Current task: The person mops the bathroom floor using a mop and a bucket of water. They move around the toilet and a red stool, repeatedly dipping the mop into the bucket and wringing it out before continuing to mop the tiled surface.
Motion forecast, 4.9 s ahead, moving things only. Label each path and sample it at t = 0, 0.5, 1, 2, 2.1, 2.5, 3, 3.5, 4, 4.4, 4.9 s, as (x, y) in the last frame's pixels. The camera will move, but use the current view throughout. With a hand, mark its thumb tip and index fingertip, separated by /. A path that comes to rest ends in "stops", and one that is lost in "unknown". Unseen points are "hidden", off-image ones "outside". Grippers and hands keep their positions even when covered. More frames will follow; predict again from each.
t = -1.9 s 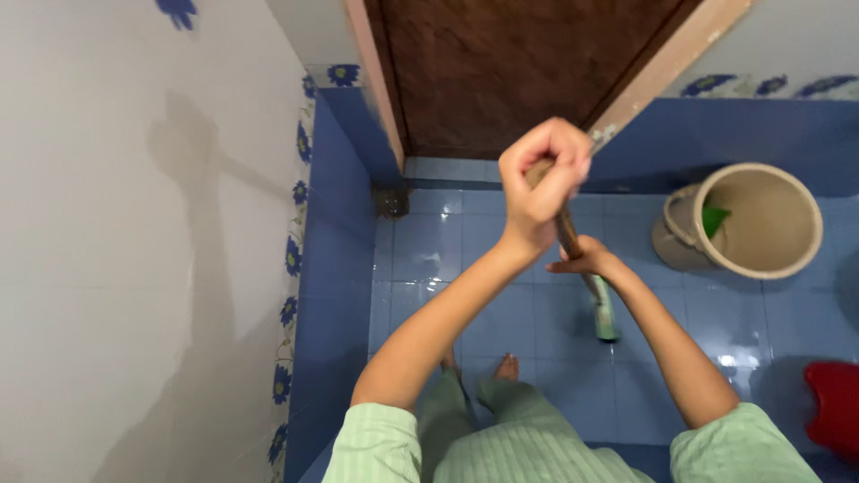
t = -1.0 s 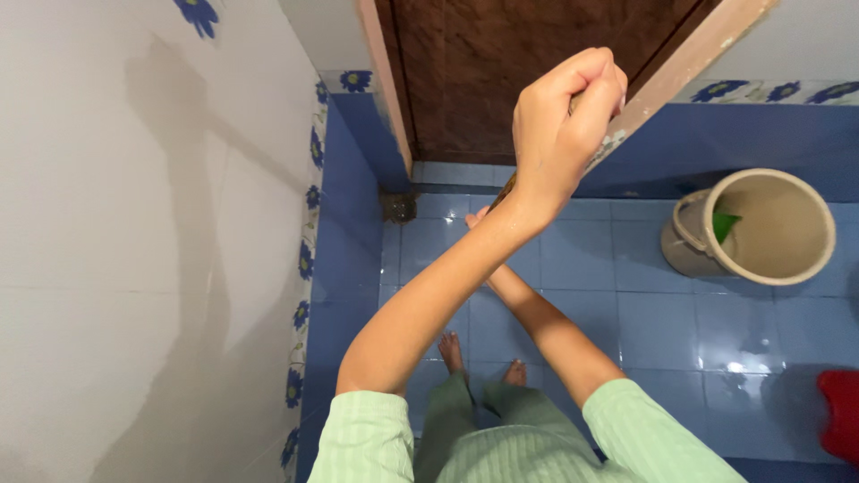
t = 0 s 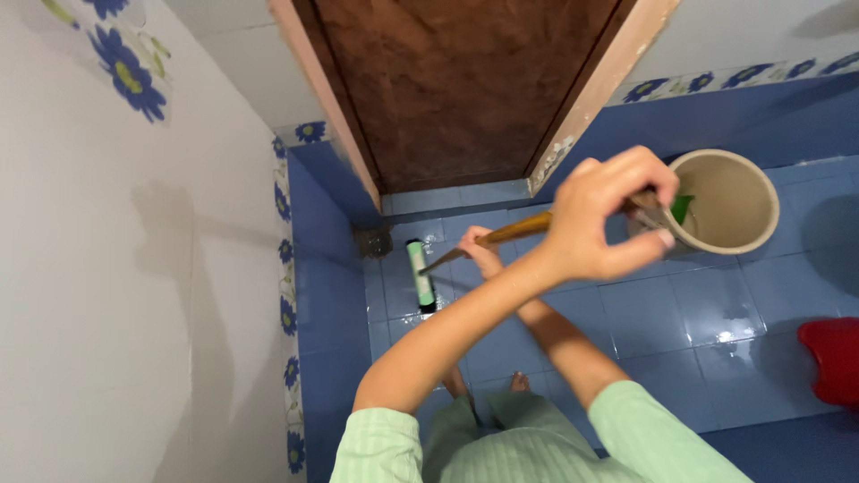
green floor squeegee mop with wooden handle: (507, 232) (487, 240) (577, 230) outside (814, 279) outside outside outside outside outside outside
left hand: (666, 244)/(653, 212) (591, 206)/(596, 196) (639, 210)/(632, 196) outside outside outside outside outside outside outside outside
right hand: (459, 243)/(472, 251) (452, 249)/(468, 256) (534, 236)/(534, 236) outside (739, 268)/(744, 267) (796, 279)/(834, 287) outside outside outside outside outside

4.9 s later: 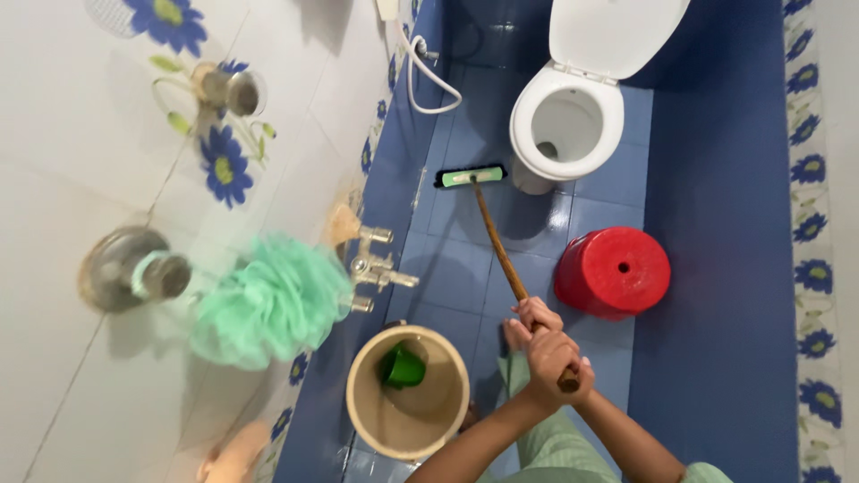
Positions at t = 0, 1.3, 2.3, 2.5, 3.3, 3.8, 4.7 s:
green floor squeegee mop with wooden handle: (505, 260) (502, 204) (509, 205) (484, 222) (434, 317) (416, 303) (426, 261)
left hand: (581, 360)/(567, 367) (553, 293)/(543, 295) (574, 278)/(561, 280) (549, 288)/(539, 288) (427, 342)/(418, 346) (390, 322)/(388, 323) (426, 252)/(418, 250)
right hand: (517, 326)/(524, 322) (499, 258)/(512, 258) (530, 256)/(539, 264) (490, 280)/(493, 273) (417, 313)/(432, 313) (424, 303)/(426, 296) (411, 275)/(424, 268)

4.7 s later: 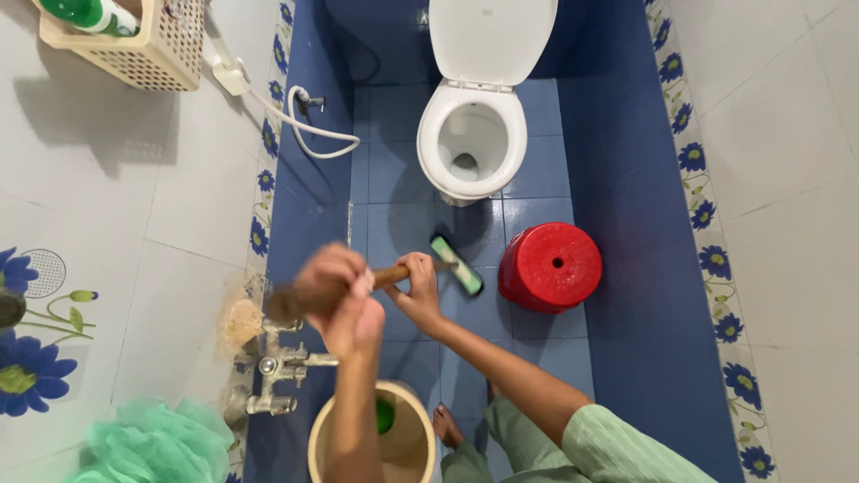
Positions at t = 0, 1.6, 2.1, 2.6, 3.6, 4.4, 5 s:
green floor squeegee mop with wooden handle: (389, 275) (566, 240) (603, 256) (569, 209) (585, 174) (559, 170) (510, 229)
left hand: (367, 284)/(357, 283) (715, 291)/(681, 277) (696, 338)/(673, 322) (643, 320)/(633, 300) (546, 283)/(535, 229) (595, 292)/(572, 236) (536, 286)/(519, 288)
right hand: (388, 282)/(400, 272) (573, 226)/(578, 244) (602, 249)/(604, 246) (595, 266)/(584, 272) (611, 207)/(613, 213) (560, 208)/(571, 213) (488, 238)/(505, 241)

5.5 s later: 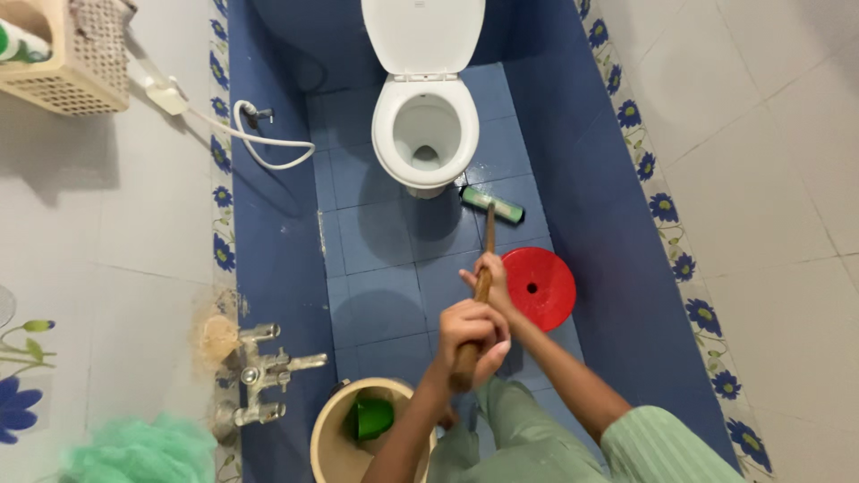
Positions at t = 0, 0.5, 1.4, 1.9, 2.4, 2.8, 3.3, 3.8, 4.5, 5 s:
green floor squeegee mop with wooden handle: (485, 278) (483, 272) (481, 252) (484, 297) (512, 252) (512, 258) (468, 262) (448, 271) (435, 290) (427, 300)
left hand: (503, 348)/(479, 351) (511, 357)/(493, 358) (544, 343)/(526, 340) (571, 377)/(543, 378) (620, 349)/(590, 340) (619, 367)/(584, 346) (540, 348)/(519, 351) (458, 358)/(451, 366) (443, 388)/(433, 392) (468, 390)/(449, 405)
right hand: (461, 273)/(479, 273) (466, 258)/(475, 264) (456, 246)/(471, 231) (478, 284)/(482, 272) (492, 237)/(512, 246) (493, 232)/(508, 250) (457, 255)/(475, 254) (431, 254)/(452, 258) (421, 271)/(442, 275) (409, 308)/(434, 300)

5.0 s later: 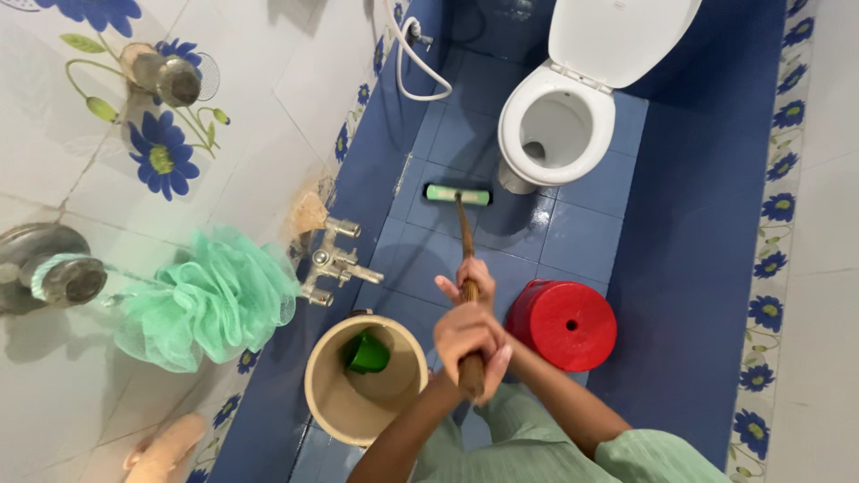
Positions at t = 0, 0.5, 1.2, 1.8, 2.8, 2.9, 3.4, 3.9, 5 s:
green floor squeegee mop with wooden handle: (468, 264) (478, 212) (482, 207) (459, 235) (529, 194) (528, 195) (535, 192) (539, 196) (551, 235)
left hand: (506, 344)/(485, 354) (504, 287)/(497, 286) (504, 284)/(500, 279) (485, 305)/(469, 309) (409, 232)/(390, 237) (405, 232)/(392, 238) (401, 230)/(389, 240) (411, 238)/(387, 239) (410, 236)/(393, 237)
right hand: (438, 277)/(463, 274) (452, 260)/(475, 257) (510, 274)/(504, 268) (441, 292)/(445, 294) (520, 208)/(545, 227) (522, 208)/(546, 228) (532, 200)/(553, 220) (531, 207)/(552, 225) (541, 252)/(567, 268)

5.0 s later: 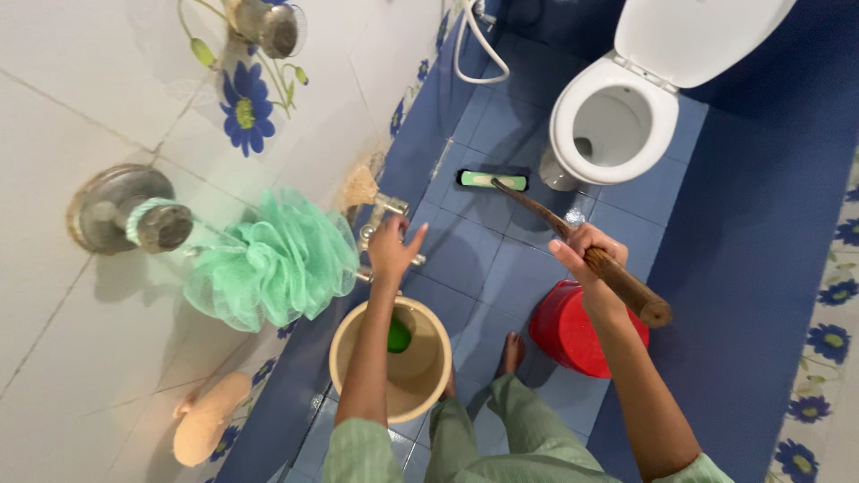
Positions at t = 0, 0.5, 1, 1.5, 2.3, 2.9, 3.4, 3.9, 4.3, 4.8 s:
green floor squeegee mop with wooden handle: (562, 231) (557, 189) (556, 222) (545, 240) (571, 287) (534, 332) (570, 428) (608, 454) outside outside
left hand: (420, 229)/(404, 229) (666, 314)/(661, 258) (694, 300)/(646, 306) (701, 278)/(674, 259) (644, 291)/(624, 296) (640, 374)/(623, 386) (740, 467)/(708, 462) (684, 471)/(660, 463) outside outside
right hand: (552, 247)/(578, 263) (551, 203)/(572, 219) (561, 255)/(553, 265) (556, 229)/(570, 253) (523, 278)/(528, 265) (512, 321)/(523, 322) (521, 379)/(531, 398) (647, 441)/(616, 448) outside outside

